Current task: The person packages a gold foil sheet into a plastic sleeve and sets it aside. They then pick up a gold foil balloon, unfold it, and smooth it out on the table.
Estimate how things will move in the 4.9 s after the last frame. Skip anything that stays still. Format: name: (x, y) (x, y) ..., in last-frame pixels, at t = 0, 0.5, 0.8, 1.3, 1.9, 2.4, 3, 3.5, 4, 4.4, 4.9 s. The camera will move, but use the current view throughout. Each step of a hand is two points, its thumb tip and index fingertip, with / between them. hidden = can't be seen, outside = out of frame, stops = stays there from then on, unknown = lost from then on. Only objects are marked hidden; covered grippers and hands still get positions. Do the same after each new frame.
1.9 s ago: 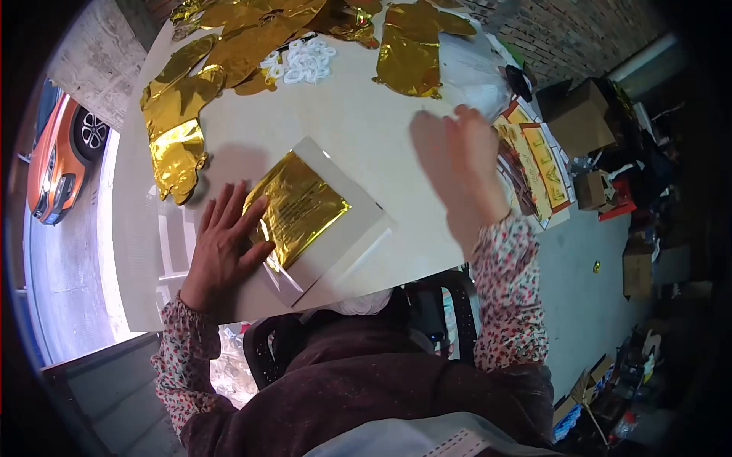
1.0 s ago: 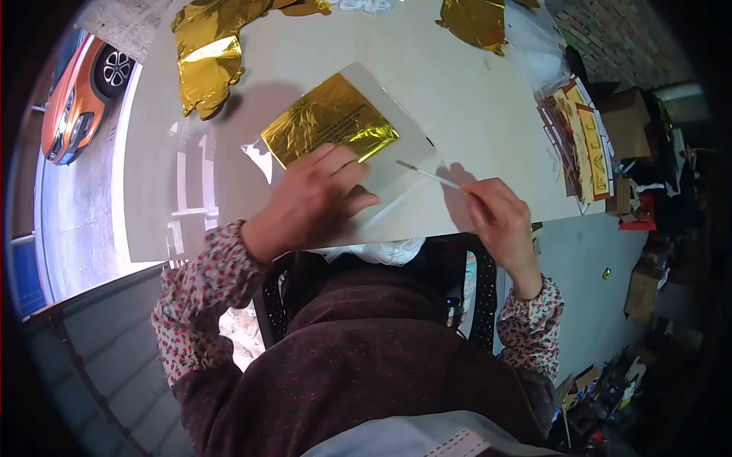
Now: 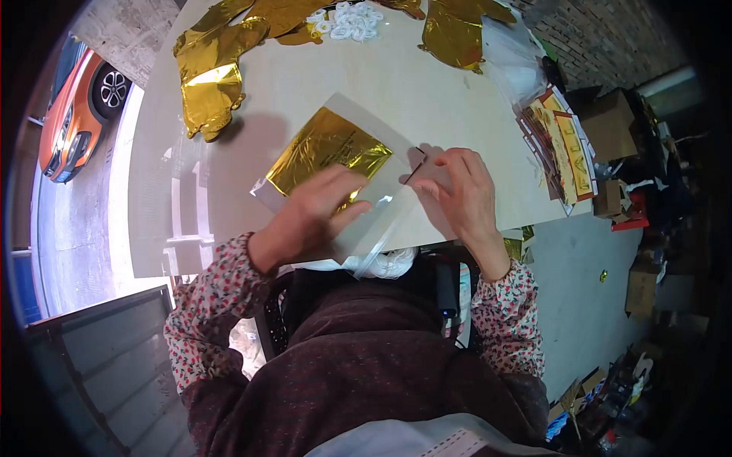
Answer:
clear plastic sleeve with folded gold foil: (337, 169) (335, 170) (341, 173) (347, 163) (358, 152) (349, 152) (356, 158) (357, 160) (357, 155) (342, 205) (358, 174)
left hand: (362, 207)/(363, 184) (314, 196)/(303, 135) (319, 204)/(311, 137) (317, 177)/(329, 106) (350, 165)/(361, 96) (374, 206)/(400, 178) (382, 220)/(405, 187) (380, 204)/(399, 184) (380, 205)/(408, 187) (357, 259)/(377, 237) (337, 194)/(337, 153)
right hand: (424, 181)/(433, 151) (401, 146)/(399, 131) (414, 167)/(410, 130) (428, 143)/(419, 122) (425, 194)/(416, 179) (446, 208)/(435, 200) (443, 196)/(439, 188) (433, 217)/(418, 210) (537, 368)/(539, 367) (519, 247)/(517, 239) (403, 150)/(395, 111)

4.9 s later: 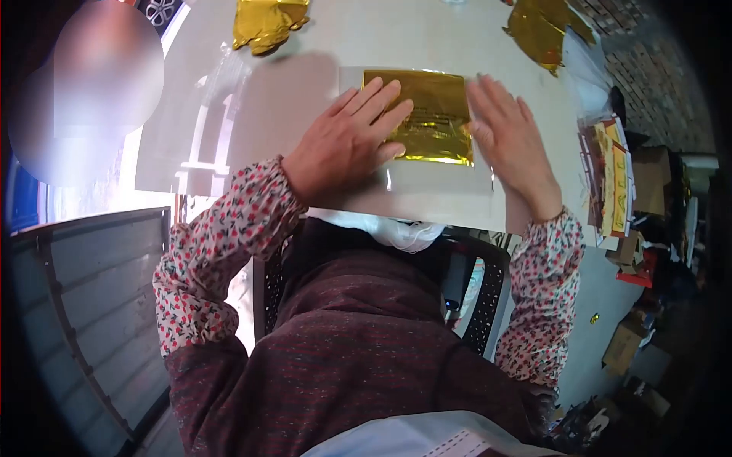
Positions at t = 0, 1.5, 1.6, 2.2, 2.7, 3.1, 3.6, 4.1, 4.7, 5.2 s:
clear plastic sleeve with folded gold foil: (419, 133) (422, 138) (422, 141) (422, 139) (424, 135) (420, 131) (524, 355) (535, 266) (535, 257) (535, 257)
left hand: (391, 147)/(405, 103) (351, 209)/(359, 193) (351, 206)/(357, 193) (349, 187)/(349, 185) (350, 173)/(347, 163) (364, 209)/(391, 187) (484, 355)/(502, 357) (463, 291)/(482, 285) (461, 302)/(455, 292) (409, 201)/(386, 202)
right hand: (471, 123)/(474, 82) (478, 236)/(493, 186) (482, 235)/(495, 192) (492, 192)/(498, 192) (501, 187)/(507, 191) (457, 223)/(472, 183) (556, 367)/(557, 366) (524, 294)/(531, 286) (517, 311)/(519, 304) (501, 301)/(495, 287)

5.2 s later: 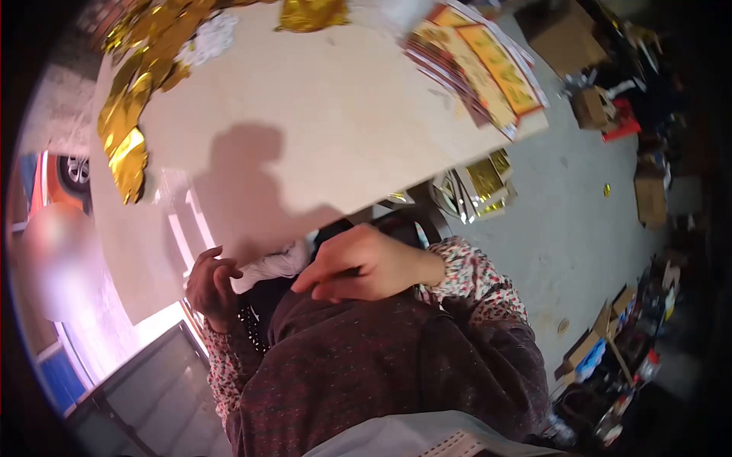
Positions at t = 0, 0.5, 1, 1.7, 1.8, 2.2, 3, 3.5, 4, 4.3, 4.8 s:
gold foil letter A balloon: hidden hidden hidden (163, 6) (168, 4) outside (237, 137) (272, 174) (277, 158) (288, 154) (288, 154)
gold foil letter L balloon: (312, 13) (312, 13) (312, 13) (312, 13) (312, 13) (312, 13) (312, 13) (312, 13) (312, 13) outside outside
left hand: (219, 261)/(230, 261) (179, 278)/(195, 275) (151, 277)/(164, 276) (128, 143)/(120, 128) (135, 110)/(125, 98) (138, 105)/(129, 94) (119, 203)/(121, 183) (184, 292)/(182, 278) (183, 182)/(171, 152) (189, 169)/(179, 138) (191, 135)/(184, 110)
right hand: (319, 299)/(304, 290) (122, 435)/(113, 432) unknown

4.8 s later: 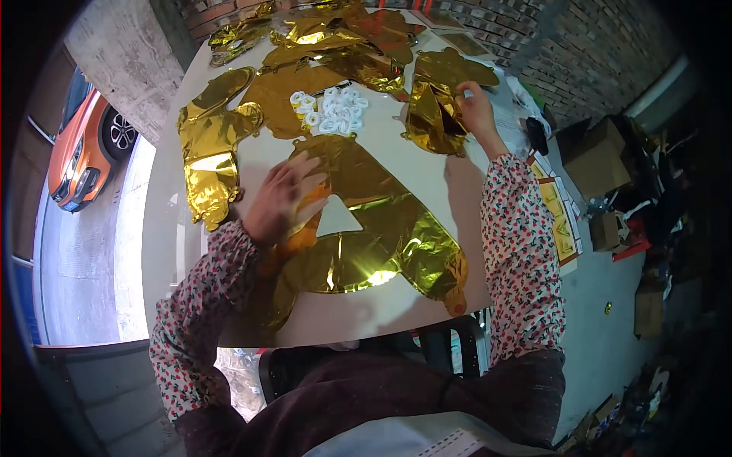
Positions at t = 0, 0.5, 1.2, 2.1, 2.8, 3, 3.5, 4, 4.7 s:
gold foil letter L balloon: (438, 101) (433, 103) (444, 107) (443, 108) (441, 103) (444, 105) (442, 103) (448, 77) (462, 56)
left hand: (320, 203)/(323, 177) (401, 131)/(401, 112) (435, 124)/(429, 115) (448, 94)/(442, 84) (444, 87)/(445, 68) (453, 89)/(452, 74) (448, 77)/(440, 70) (430, 120)/(422, 103) (437, 105)/(426, 82)
right hand: (459, 98)/(457, 96) (437, 117)/(444, 100) (463, 88)/(467, 90) (447, 89)/(465, 90) (469, 75)/(471, 76) (456, 85)/(459, 84) (468, 86)/(467, 64) (496, 58)/(490, 46) (503, 33)/(508, 37)

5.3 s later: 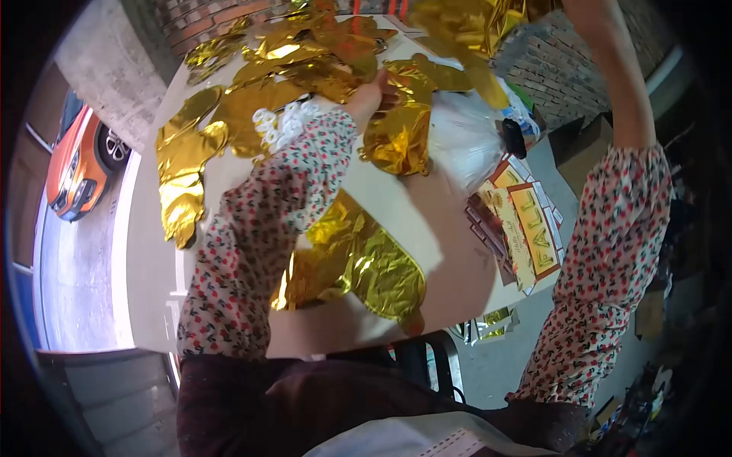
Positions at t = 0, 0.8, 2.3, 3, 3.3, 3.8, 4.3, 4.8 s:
gold foil letter A balloon: (334, 242) (334, 242) (334, 242) (264, 280) (258, 292) (251, 293) (251, 300) (251, 300)
gold foil letter L balloon: (475, 23) (307, 255) (328, 233) (306, 251) (298, 265) (292, 263) (284, 276) (288, 279)
left hand: (386, 77)/(390, 81) (278, 172)/(273, 166) (301, 133)/(306, 126) (250, 325)/(242, 291) (246, 344)/(236, 307) stops
right hand: outside (360, 372)/(335, 358) (320, 97)/(313, 95) (377, 296)/(372, 267) (359, 313)/(351, 285) (303, 310)/(299, 283) (310, 307)/(303, 281) (352, 296)/(348, 277)

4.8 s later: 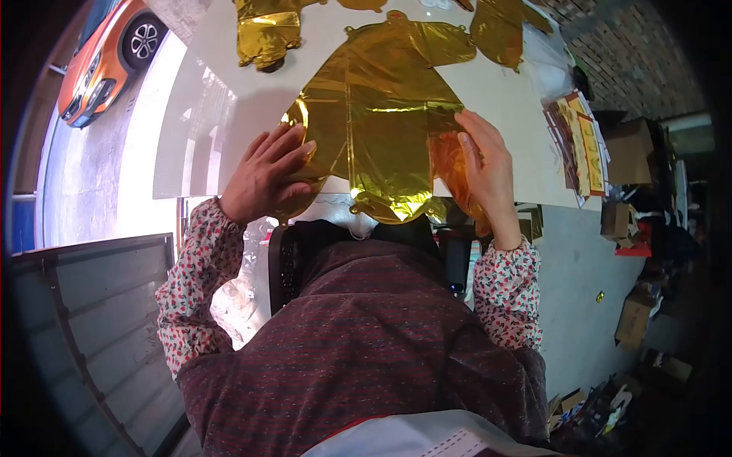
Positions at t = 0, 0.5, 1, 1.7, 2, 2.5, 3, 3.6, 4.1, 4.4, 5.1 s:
right hand: (458, 141)/(459, 122) (420, 207)/(408, 186) (418, 211)/(410, 194) (420, 207)/(409, 191) (421, 207)/(409, 192) (423, 207)/(409, 191) (422, 236)/(418, 201) (406, 220)/(400, 207) (450, 176)/(455, 151) (389, 69)/(386, 56) outside

